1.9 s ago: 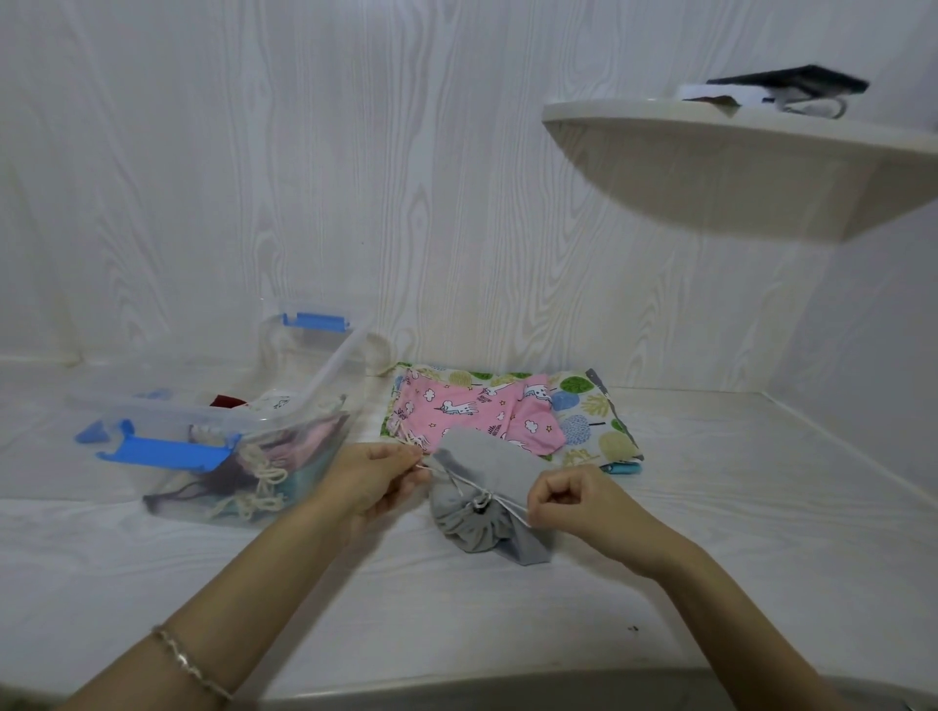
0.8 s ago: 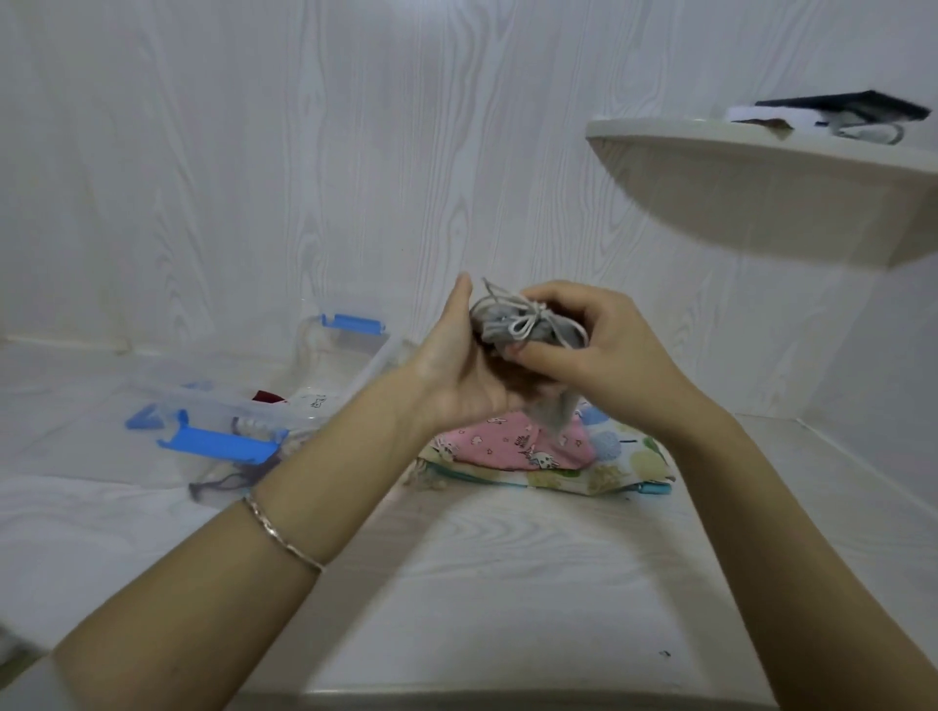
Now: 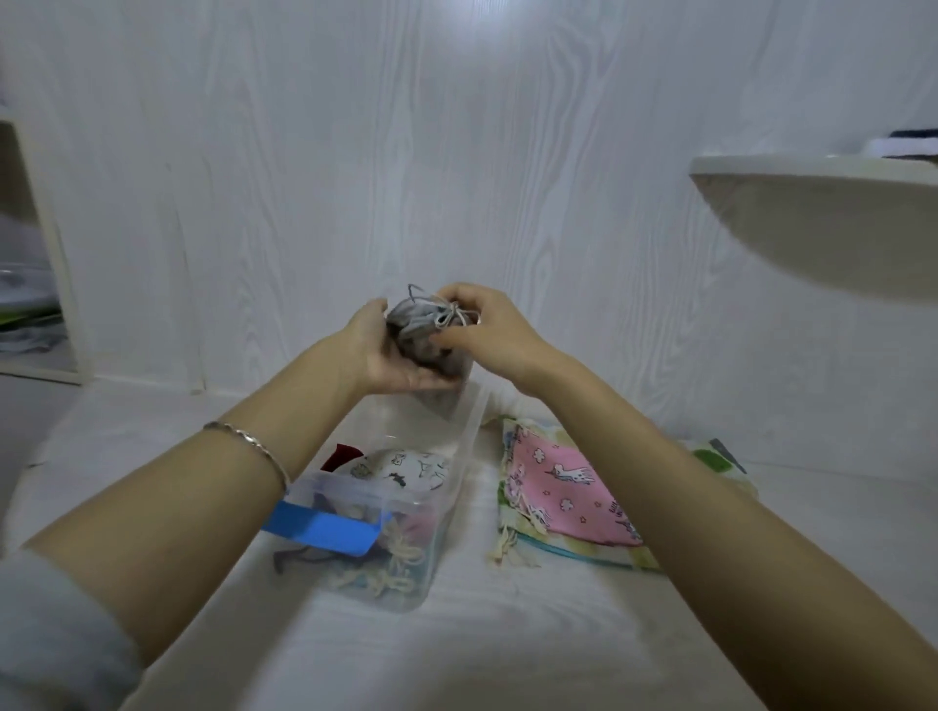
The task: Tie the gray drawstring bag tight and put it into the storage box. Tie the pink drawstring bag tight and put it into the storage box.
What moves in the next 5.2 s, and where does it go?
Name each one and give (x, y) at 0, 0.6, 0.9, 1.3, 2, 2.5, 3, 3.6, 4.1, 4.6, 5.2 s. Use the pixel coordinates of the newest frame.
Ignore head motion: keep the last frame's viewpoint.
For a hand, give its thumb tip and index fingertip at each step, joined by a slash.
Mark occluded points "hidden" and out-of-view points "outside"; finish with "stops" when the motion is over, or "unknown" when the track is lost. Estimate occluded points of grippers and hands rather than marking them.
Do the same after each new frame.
plain gray drawstring bag: (425, 334) (406, 470) (413, 467) (398, 475) (406, 490) stops
pink unicorn drawstring bag: (572, 491) (572, 491) (572, 491) (572, 491) (572, 491) (603, 476) (624, 449) (644, 478) (643, 518) (645, 621) (659, 610)
left hand: (386, 304)/(440, 335) (351, 508)/(382, 496) (364, 509)/(388, 497) (362, 523)/(395, 508) (497, 384)/(487, 364) (521, 498)/(523, 483) (587, 431)/(594, 504) (561, 383)/(629, 401) (495, 403)/(511, 448) (619, 419)/(621, 461) (708, 454)/(709, 538)
right hand: (435, 347)/(429, 323) (410, 444)/(419, 429) (408, 462)/(420, 449) (411, 481)/(409, 451) (497, 367)/(474, 335) (586, 523)/(551, 498) (669, 403)/(669, 444) (771, 420)/(715, 436) (760, 467)/(778, 493) (654, 502)/(629, 502) (672, 481)/(664, 506)

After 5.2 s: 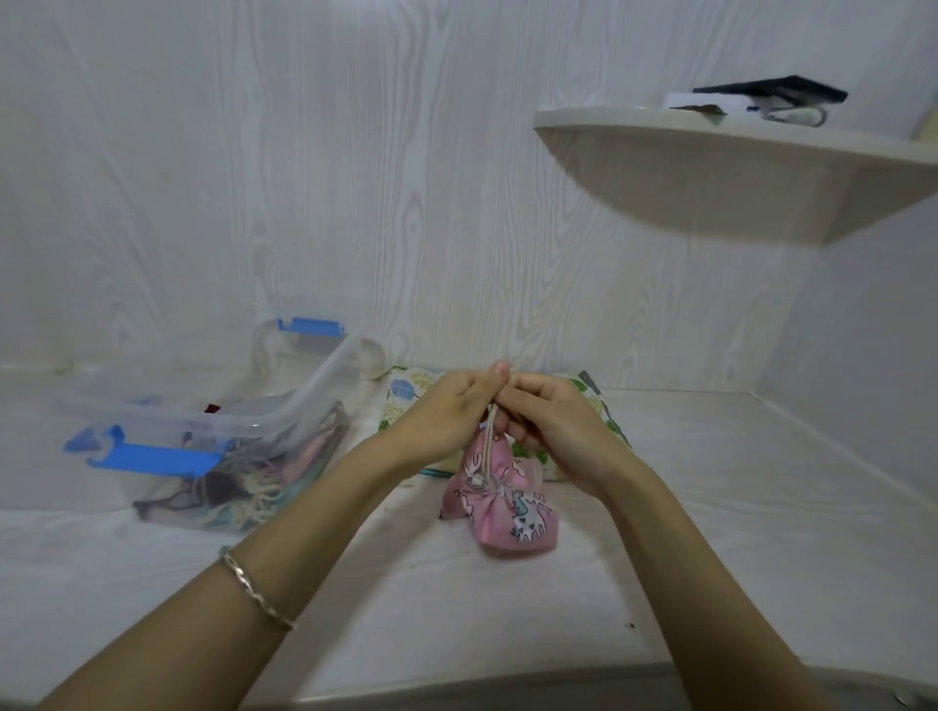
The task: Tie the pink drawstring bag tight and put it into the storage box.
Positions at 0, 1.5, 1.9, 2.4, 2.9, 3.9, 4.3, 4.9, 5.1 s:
pink unicorn drawstring bag: (501, 501) (501, 426) (502, 416) (498, 416) (496, 422) (501, 418) (503, 421) (489, 420) (493, 421)
left hand: (511, 360)/(515, 428) (509, 325)/(476, 364) (520, 293)/(494, 334) (506, 295)/(492, 329) (489, 310)/(471, 341) (508, 336)/(511, 339) (498, 339)/(503, 352) (452, 333)/(441, 344) (467, 330)/(466, 349)
right hand: (491, 388)/(486, 409) (504, 334)/(486, 338) (515, 336)/(505, 332) (510, 331)/(497, 296) (486, 327)/(479, 309) (546, 270)/(534, 287) (560, 294)/(521, 322) (560, 326)/(537, 305) (526, 321)/(518, 297)

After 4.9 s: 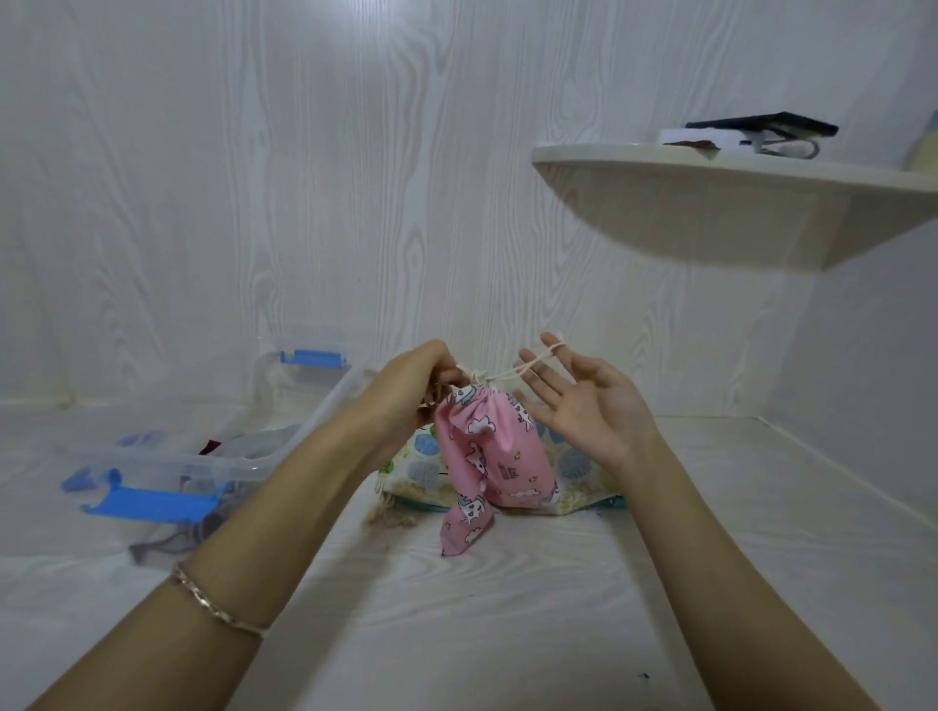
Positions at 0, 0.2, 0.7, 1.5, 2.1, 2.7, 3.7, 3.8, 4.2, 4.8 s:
pink unicorn drawstring bag: (492, 457) (496, 459) (505, 485) (499, 481) (493, 478) (493, 484) (489, 459) (488, 460) (492, 452) (500, 479)
left hand: (453, 369)/(442, 381) (468, 365)/(467, 387) (462, 375)/(455, 379) (464, 382)/(482, 399) (486, 394)/(478, 407) (496, 390)/(481, 422) (485, 369)/(475, 388) (483, 371)/(476, 391) (462, 364)/(459, 381) (472, 381)/(478, 398)
right hand: (562, 358)/(538, 337) (528, 355)/(520, 329) (482, 397)/(470, 399) (500, 383)/(486, 394) (486, 402)/(495, 388) (490, 402)/(469, 413) (479, 381)/(488, 369) (484, 379)/(496, 366) (514, 374)/(509, 386) (480, 402)/(473, 417)

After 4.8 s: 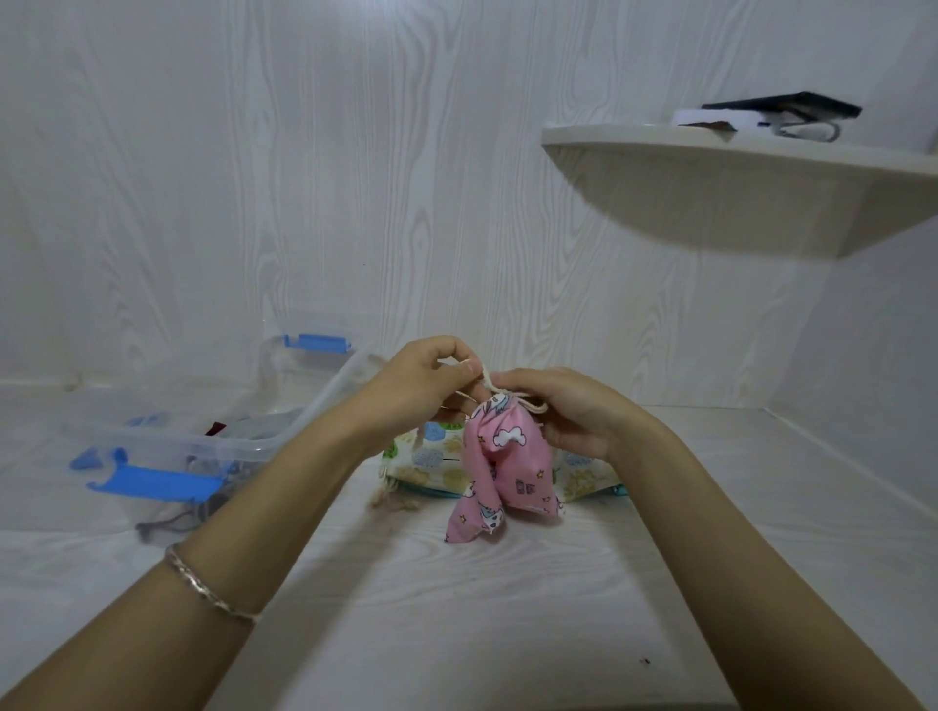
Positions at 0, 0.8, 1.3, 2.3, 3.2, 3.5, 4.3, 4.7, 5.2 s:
pink unicorn drawstring bag: (504, 465) (504, 493) (504, 494) (506, 484) (511, 404) (476, 286) (274, 290) (189, 394) (292, 433)
left hand: (477, 366)/(483, 383) (498, 399)/(493, 353) (485, 407)/(475, 409) (497, 395)/(499, 413) (472, 354)/(512, 490) (451, 235)/(540, 303) (249, 244)/(342, 304) (238, 335)/(236, 340) unknown
right hand: (485, 387)/(478, 402) (488, 422)/(475, 421) (483, 413)/(473, 406) (497, 395)/(492, 394) (508, 333)/(501, 324) (476, 251)/(478, 234) (295, 270)/(297, 261) (224, 401)/(235, 419) (324, 416)/(332, 409)

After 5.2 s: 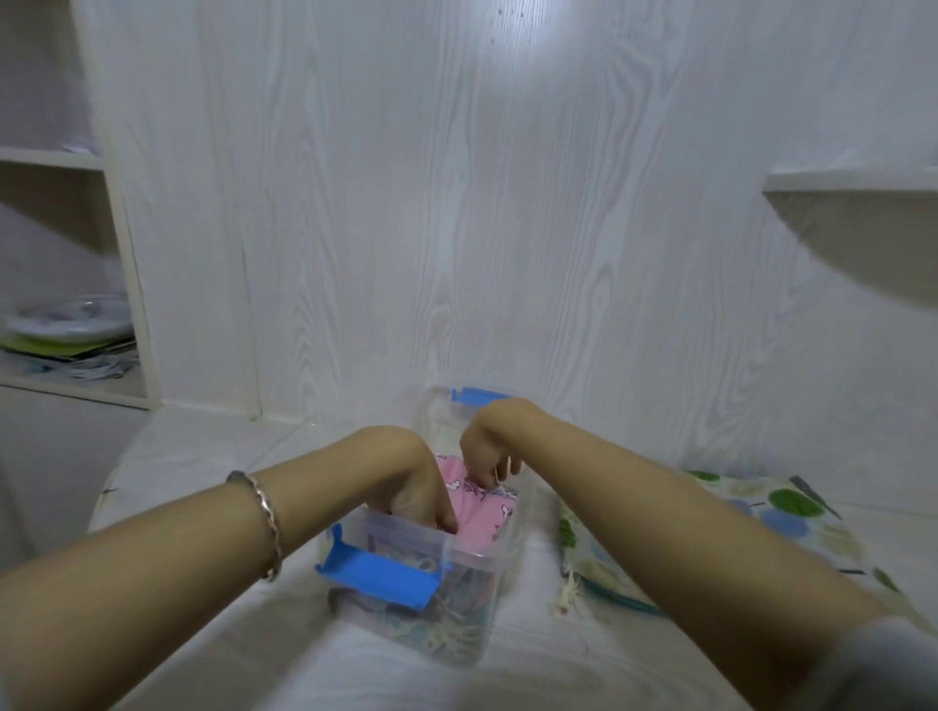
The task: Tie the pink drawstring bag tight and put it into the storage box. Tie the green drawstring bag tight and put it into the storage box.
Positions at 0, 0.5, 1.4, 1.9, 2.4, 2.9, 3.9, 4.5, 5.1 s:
green leaf-print drawstring bag: (740, 520) (740, 520) (740, 520) (740, 520) (858, 572) (854, 451) (773, 539) (755, 626) (783, 658)
right hand: (491, 482)/(492, 471) (487, 502)/(491, 491) (485, 368)/(462, 342) (671, 565)/(637, 558) (687, 490)/(673, 478) (862, 322)/(849, 303) outside (829, 427)/(807, 464) (764, 499)/(769, 503)

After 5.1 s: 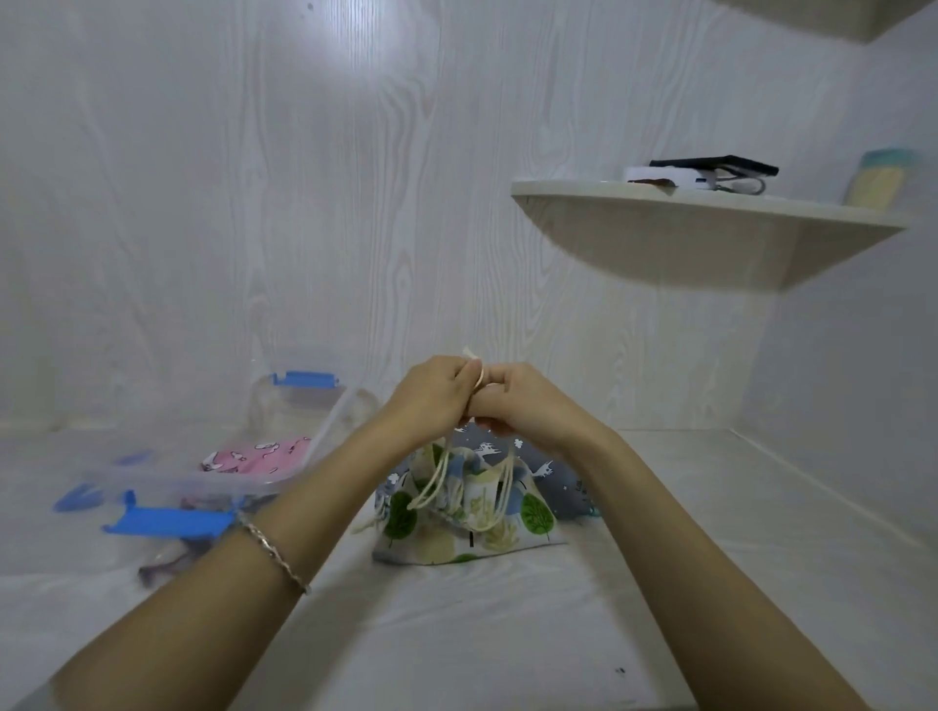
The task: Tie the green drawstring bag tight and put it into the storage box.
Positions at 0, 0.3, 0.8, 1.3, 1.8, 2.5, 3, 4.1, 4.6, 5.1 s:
left hand: (477, 357)/(473, 403) (436, 337)/(459, 371) (492, 427)/(488, 476) (487, 415)/(453, 422) (483, 392)/(465, 413) (415, 360)/(415, 389) (459, 354)/(468, 356) (484, 357)/(480, 357) (476, 396)/(470, 423) (464, 412)/(455, 433)
right hand: (469, 412)/(465, 412) (474, 417)/(468, 424) (493, 433)/(479, 450) (494, 437)/(469, 429) (489, 403)/(478, 427) (584, 370)/(579, 398) (472, 388)/(470, 396) (465, 399)/(457, 422) (468, 396)/(461, 408) (455, 418)/(446, 418)

